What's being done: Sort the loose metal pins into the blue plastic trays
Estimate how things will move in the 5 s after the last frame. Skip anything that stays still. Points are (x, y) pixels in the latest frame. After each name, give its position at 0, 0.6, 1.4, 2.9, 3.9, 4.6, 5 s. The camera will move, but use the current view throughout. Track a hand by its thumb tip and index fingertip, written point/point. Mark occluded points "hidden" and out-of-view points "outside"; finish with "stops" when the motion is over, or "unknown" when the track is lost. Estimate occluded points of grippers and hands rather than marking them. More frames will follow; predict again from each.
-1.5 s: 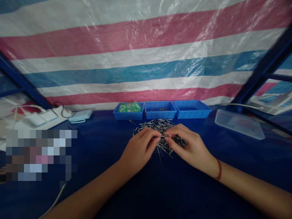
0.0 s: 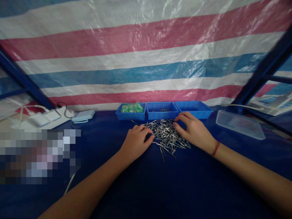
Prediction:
metal pin: hidden hidden hidden (164, 133) (164, 118) hidden hidden
left hand: (153, 136)/(153, 134) (154, 135)/(154, 135) (153, 135)/(156, 132) (163, 136)/(164, 137) (160, 133)/(157, 122) (155, 140)/(158, 141) (156, 138)/(156, 139)
right hand: (174, 123)/(174, 122) (172, 127)/(170, 127) (167, 136)/(162, 136) (165, 135)/(163, 134) (168, 122)/(165, 124) (172, 129)/(169, 126) (169, 135)/(165, 133)

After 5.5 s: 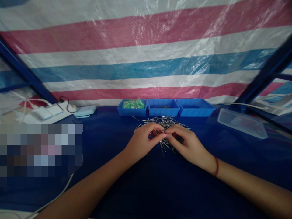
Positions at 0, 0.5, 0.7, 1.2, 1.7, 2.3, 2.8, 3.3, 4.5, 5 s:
metal pin: (164, 132) (166, 132) (167, 130) (166, 137) hidden hidden hidden hidden hidden hidden
left hand: (166, 135)/(164, 130) (164, 134)/(166, 132) (164, 133)/(165, 132) (165, 137)/(169, 139) (148, 127)/(153, 125) (157, 133)/(157, 131) (157, 134)/(158, 133) (157, 134)/(156, 135) (160, 129)/(162, 120) (166, 134)/(166, 126)
right hand: (166, 135)/(165, 138) (167, 134)/(166, 136) (170, 133)/(169, 131) (169, 140)/(173, 142) (168, 99)/(171, 103) (174, 125)/(172, 125) (170, 131)/(167, 133) (169, 133)/(166, 135) (167, 133)/(165, 131) (169, 132)/(166, 131)

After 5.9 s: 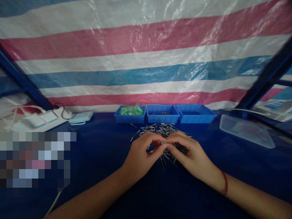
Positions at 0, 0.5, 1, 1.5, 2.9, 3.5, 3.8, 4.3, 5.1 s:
metal pin: (164, 143) (170, 110) hidden hidden hidden hidden hidden hidden hidden
metal pin: hidden hidden hidden hidden (164, 140) (164, 140) (170, 111) hidden hidden
left hand: (164, 145)/(165, 143) (153, 136)/(156, 131) (153, 140)/(156, 137) (154, 144)/(154, 143) (164, 143)/(164, 144) (162, 142)/(162, 141) (160, 142)/(161, 135) (135, 128)/(139, 127) (150, 139)/(151, 138)
right hand: (167, 146)/(164, 146) (172, 113)/(170, 115) (173, 132)/(170, 130) (172, 136)/(168, 134) (167, 143)/(164, 141) (166, 144)/(161, 145) (174, 114)/(170, 115) (171, 129)/(169, 127) (171, 134)/(167, 133)

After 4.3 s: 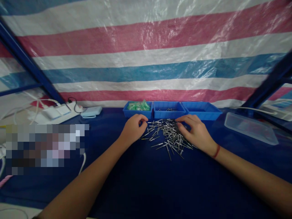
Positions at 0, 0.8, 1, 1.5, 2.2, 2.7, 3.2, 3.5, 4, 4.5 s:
left hand: (144, 122)/(147, 121) (158, 131)/(159, 131) (165, 129)/(164, 127) (170, 133)/(171, 134) (169, 133)/(168, 132) (166, 131)/(165, 121) (157, 129)/(160, 128) (159, 132)/(157, 132) (157, 127)/(157, 129) (171, 135)/(172, 138)
right hand: (178, 123)/(175, 122) (178, 127)/(174, 127) (174, 133)/(171, 131) (175, 133)/(172, 132) (175, 134)/(172, 133) (173, 128)/(170, 129) (176, 117)/(175, 114) (178, 128)/(176, 125) (175, 135)/(172, 133) (176, 134)/(174, 135)

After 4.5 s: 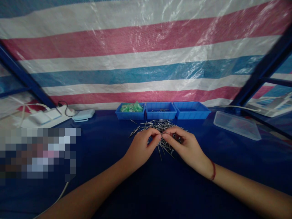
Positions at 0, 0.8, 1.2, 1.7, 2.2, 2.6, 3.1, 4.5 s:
pile of metal pins: (161, 133) (161, 133) (161, 133) (161, 133) (168, 136) (165, 134) (159, 133) (159, 133)
metal pin: (162, 134) (162, 134) (165, 111) hidden hidden hidden hidden hidden
left hand: (160, 136)/(161, 138) (160, 136)/(160, 136) (156, 131)/(155, 125) (130, 123)/(136, 123) (161, 140)/(164, 132) (160, 142)/(158, 135) (157, 143)/(152, 127) (159, 147)/(153, 125)
right hand: (164, 135)/(163, 136) (164, 136)/(159, 134) (168, 115)/(164, 116) (170, 123)/(169, 120) (172, 127)/(169, 125) (166, 135)/(165, 130) (165, 140)/(161, 129) (171, 129)/(168, 126)

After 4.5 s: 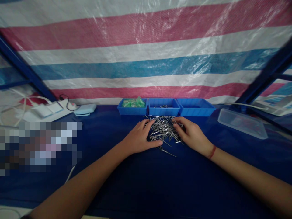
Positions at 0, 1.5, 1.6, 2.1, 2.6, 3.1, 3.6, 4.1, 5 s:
metal pin: hidden hidden hidden hidden (170, 131) (170, 132) (167, 122) hidden hidden
left hand: (161, 143)/(155, 120) (155, 132)/(155, 130) (155, 133)/(155, 131) (155, 126)/(156, 127) (166, 135)/(169, 133) (167, 134)/(168, 133) (162, 128)/(163, 122) (150, 127)/(152, 127) (154, 126)/(155, 127)
right hand: (175, 125)/(171, 122) (172, 133)/(173, 135) (172, 132)/(172, 135) (173, 130)/(172, 132) (172, 131)/(170, 133) (173, 133)/(169, 132) (173, 125)/(169, 125) (172, 112)/(170, 111) (174, 125)/(169, 125)

